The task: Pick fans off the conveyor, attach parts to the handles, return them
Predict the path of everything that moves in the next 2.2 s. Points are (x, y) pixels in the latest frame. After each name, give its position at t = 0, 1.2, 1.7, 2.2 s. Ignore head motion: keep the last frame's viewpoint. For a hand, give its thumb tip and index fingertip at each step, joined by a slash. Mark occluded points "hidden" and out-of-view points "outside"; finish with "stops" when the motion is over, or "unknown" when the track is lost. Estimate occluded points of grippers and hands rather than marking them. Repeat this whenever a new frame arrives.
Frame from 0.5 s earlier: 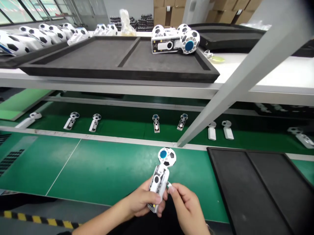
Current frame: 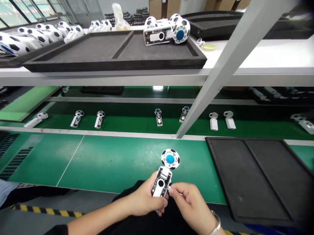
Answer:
soccer-ball handheld fan: (164, 178) (152, 124) (152, 113) (152, 113)
soccer-ball handheld fan: (100, 119) (100, 119) (111, 114) (142, 140)
left hand: (166, 205)/(167, 178) (154, 129)/(153, 129) (117, 119)/(111, 118) (137, 152)/(141, 148)

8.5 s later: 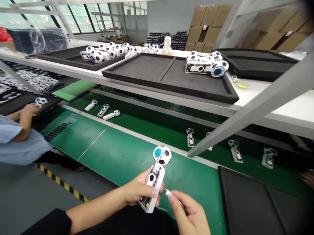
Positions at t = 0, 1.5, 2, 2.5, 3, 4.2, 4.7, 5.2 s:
soccer-ball handheld fan: (155, 178) (153, 132) (160, 132) stops
soccer-ball handheld fan: (111, 115) (111, 115) (123, 117) (141, 134) (149, 170) (140, 134) (145, 118) (145, 118)
soccer-ball handheld fan: (104, 110) (104, 110) (104, 110) (104, 110) (104, 110) (104, 110) (124, 112) (141, 140)
white charging cable plug: (168, 193) hidden hidden hidden (155, 186) hidden hidden hidden
left hand: (157, 196)/(159, 183) (153, 130)/(151, 129) (123, 120)/(121, 118) (145, 148)/(145, 142) (154, 193)/(151, 171) (144, 143)/(142, 139) (127, 116)/(124, 114) (142, 159)/(146, 154)

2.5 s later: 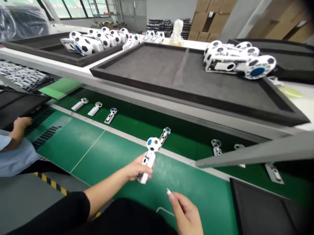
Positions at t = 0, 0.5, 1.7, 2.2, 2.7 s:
soccer-ball handheld fan: (149, 159) outside (144, 147) (148, 124) (148, 124)
soccer-ball handheld fan: (111, 116) (111, 116) (111, 116) (123, 116) (149, 167)
left hand: (152, 169)/(150, 159) outside/(163, 211) (148, 155)/(145, 150) (127, 119)/(124, 117) (149, 186)/(152, 175)

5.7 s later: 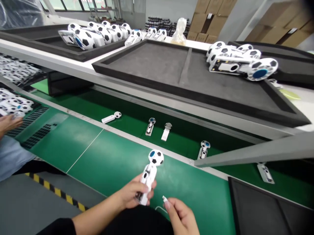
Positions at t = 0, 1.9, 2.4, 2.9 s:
soccer-ball handheld fan: (150, 176) (148, 141) (147, 124) (147, 124)
soccer-ball handheld fan: (111, 117) (111, 117) (127, 119) (153, 184)
white charging cable plug: (165, 200) hidden hidden (172, 206)
left hand: (147, 190)/(153, 182) (152, 143)/(151, 144) (130, 119)/(127, 118) (151, 171)/(157, 168)

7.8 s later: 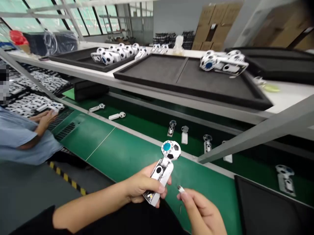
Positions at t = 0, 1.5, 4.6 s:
soccer-ball handheld fan: (162, 173) (165, 185) (228, 68)
soccer-ball handheld fan: (117, 116) (117, 116) (155, 163)
white charging cable plug: (181, 190) (165, 200) hidden
left hand: (167, 194)/(168, 179) (159, 207)/(161, 183) (157, 152)/(164, 158)
right hand: (180, 191)/(172, 198) (163, 196)/(167, 215) unknown

